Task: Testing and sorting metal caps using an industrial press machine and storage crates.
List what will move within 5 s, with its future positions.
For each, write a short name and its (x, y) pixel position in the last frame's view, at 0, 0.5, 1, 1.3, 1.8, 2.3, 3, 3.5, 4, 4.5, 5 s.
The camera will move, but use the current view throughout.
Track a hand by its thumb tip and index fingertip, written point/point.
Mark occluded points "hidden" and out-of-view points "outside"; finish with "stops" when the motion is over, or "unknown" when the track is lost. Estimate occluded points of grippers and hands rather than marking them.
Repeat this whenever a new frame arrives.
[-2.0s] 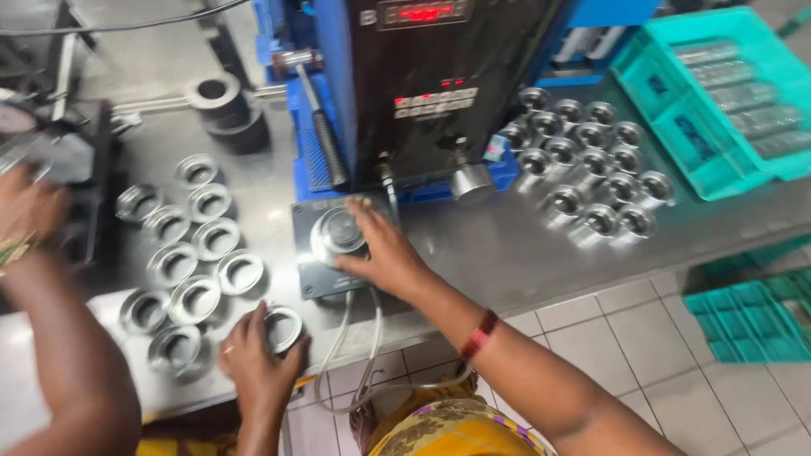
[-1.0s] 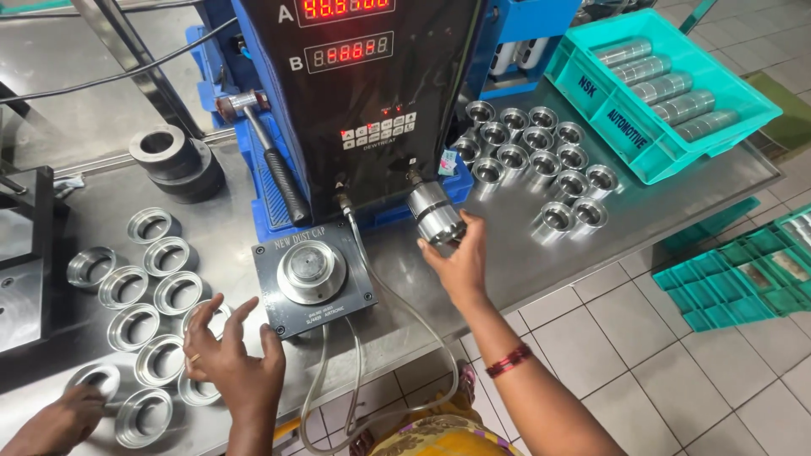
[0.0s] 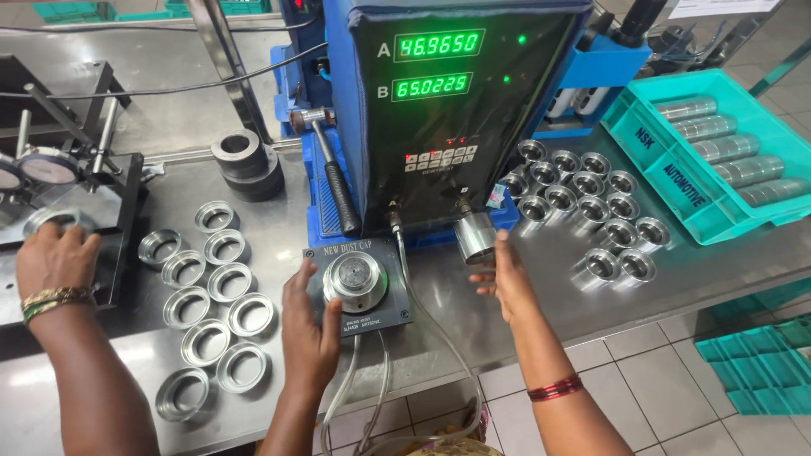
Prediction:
shiny metal cap: (354, 274) (352, 265) (273, 348) (289, 335) (279, 318) (245, 326) stops
shiny metal cap: (476, 238) (434, 274) (350, 277) (354, 274) (354, 274) (354, 274) (354, 274) (362, 265) (277, 299) (267, 274) (267, 274)
shiny metal cap: (598, 265) (598, 265) (598, 265) (592, 265) (513, 273) (480, 240) (477, 240) (430, 275) (349, 276) (357, 274) (357, 274)
shiny metal cap: (533, 209) (533, 209) (533, 209) (533, 209) (533, 209) (533, 209) (533, 209) (533, 209) (533, 209) (539, 240) (508, 267)
left hand: (339, 296)/(306, 259) (371, 283)/(317, 226) (298, 360)/(247, 320) (314, 356)/(286, 312) (303, 331)/(276, 296) (271, 342)/(249, 307) (338, 295)/(319, 265) (374, 293)/(343, 235) (294, 310)/(258, 276) (286, 307)/(284, 274) (289, 305)/(288, 278)
right hand: (499, 235)/(486, 245) (426, 298)/(425, 250) (350, 309)/(363, 251) (567, 267)/(616, 247) (499, 284)/(521, 259) (457, 252)/(505, 236) (503, 230)/(488, 242) (420, 300)/(422, 249) (346, 308)/(359, 248) (530, 255)/(543, 230) (489, 277)/(518, 257)

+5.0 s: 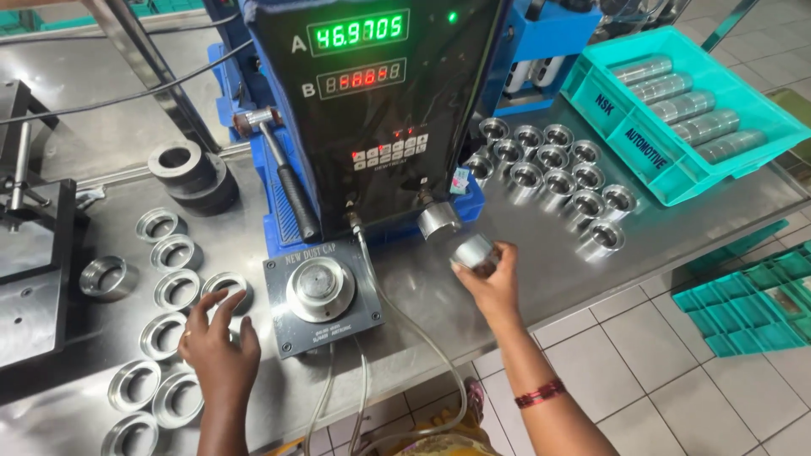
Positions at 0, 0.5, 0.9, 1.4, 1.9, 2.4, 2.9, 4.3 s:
shiny metal cap: (318, 281) (318, 281) (318, 281) (324, 282) (238, 289) (266, 336) (257, 318) (257, 318)
shiny metal cap: (475, 255) (445, 231) (434, 227) (450, 243) (321, 281) stops
shiny metal cap: (603, 238) (603, 238) (603, 238) (603, 238) (603, 238) (603, 238) (542, 254) (452, 235)
left hand: (248, 324)/(243, 296) (238, 335)/(235, 311) (260, 319)/(246, 295) (339, 306)/(308, 254) (268, 300)/(210, 259) (286, 357)/(260, 308) (256, 318)/(245, 305) (342, 310)/(304, 252)
right hand: (456, 268)/(484, 244) (420, 249)/(467, 227) (425, 246)/(465, 213) (455, 237)/(451, 243) (301, 322)/(307, 248) (498, 234)/(523, 212) (527, 261)/(549, 243) (460, 235)/(454, 244)

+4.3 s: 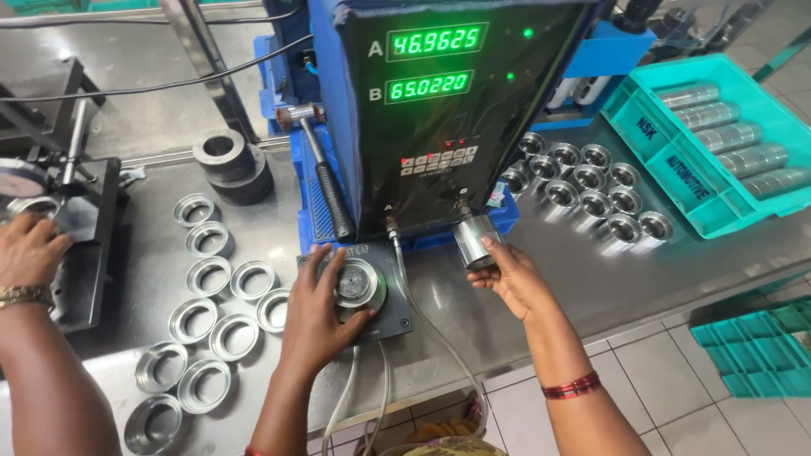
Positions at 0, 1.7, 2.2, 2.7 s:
shiny metal cap: (354, 281) (278, 365) (285, 353) (285, 353)
shiny metal cap: (478, 241) (350, 287) stops
left hand: (372, 310)/(338, 250) (306, 369)/(260, 348) (309, 357)/(266, 343) (309, 358)/(272, 346)

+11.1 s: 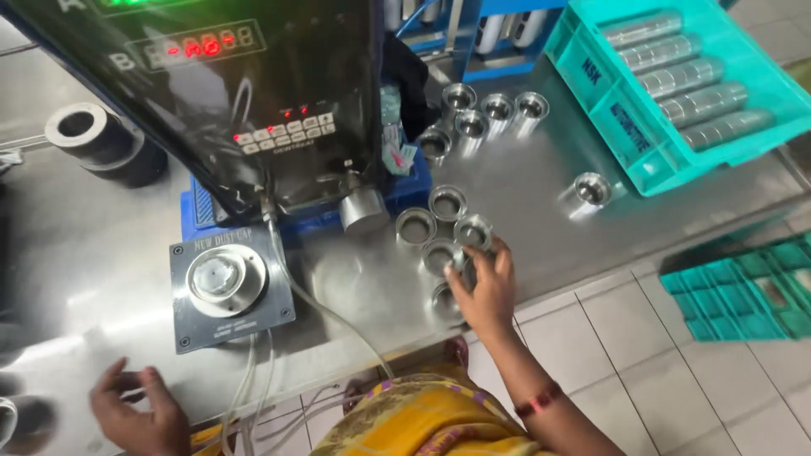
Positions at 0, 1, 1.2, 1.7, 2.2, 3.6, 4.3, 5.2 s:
shiny metal cap: (590, 191) (590, 191) (590, 191) (590, 191) (590, 191) (370, 315) (343, 235) (355, 230)
shiny metal cap: (442, 258) (402, 274) stops
shiny metal cap: (432, 144) (432, 145) (440, 159) (440, 181) stops
shiny metal cap: (497, 108) (486, 111) (485, 111) (506, 190) (474, 192) stops
shiny metal cap: (459, 99) (459, 99) (452, 127) (486, 220) (455, 221) stops
shiny metal cap: (531, 106) (527, 81) (523, 90) (533, 155) (496, 224) stops
shiny metal cap: hidden hidden hidden (540, 223) (520, 236) stops
shiny metal cap: (470, 124) (481, 137) (481, 156) (479, 204) (478, 255) stops
shiny metal cap: hidden hidden hidden (472, 277) (489, 278) stops
shiny metal cap: (473, 233) hidden hidden (471, 239) (449, 249) (406, 272) stops
left hand: (160, 382)/(142, 383) (510, 161)/(467, 113) (533, 171)/(488, 125) (547, 285)/(533, 218) (521, 300)/(486, 231) (181, 386)/(145, 359) (172, 383)/(148, 357) (128, 354)/(70, 323)
right hand: (453, 273)/(470, 252) (483, 126)/(474, 103) (503, 137)/(491, 121) (544, 222)/(510, 191) (554, 193)/(549, 163) (359, 336)/(381, 295) (322, 257)/(374, 239) (372, 240)/(387, 233)

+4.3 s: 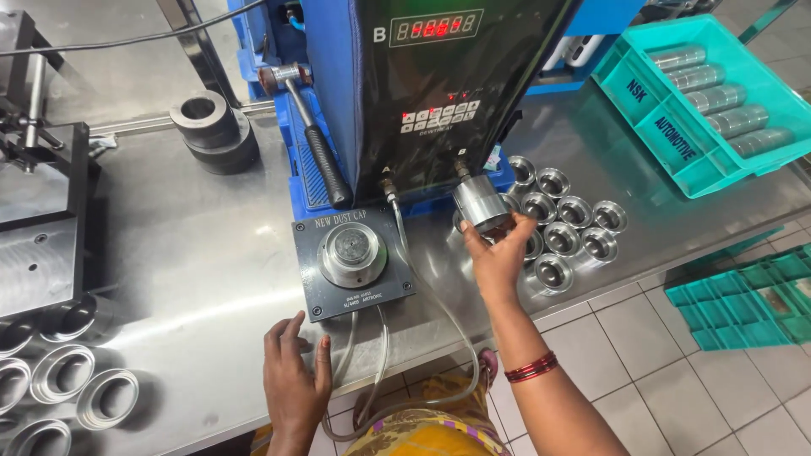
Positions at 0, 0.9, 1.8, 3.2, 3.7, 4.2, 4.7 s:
shiny metal cap: (351, 247) (351, 247) (273, 252) (241, 312) stops
shiny metal cap: (483, 205) (474, 208) (349, 246) stops
shiny metal cap: (490, 258) (490, 258) (490, 258) (479, 218) (478, 204) (472, 205) (477, 243)
left hand: (323, 339)/(298, 314) (311, 301)/(258, 269) (313, 266)/(244, 219) (385, 269)/(348, 214) (315, 288)/(296, 266) (328, 284)/(308, 259) (374, 271)/(329, 216)
right hand: (463, 225)/(511, 210) (501, 213)/(498, 212) (338, 276)/(344, 217) (462, 235)/(504, 211) (464, 215)/(503, 202) (481, 213)/(500, 198) (492, 234)/(476, 234)

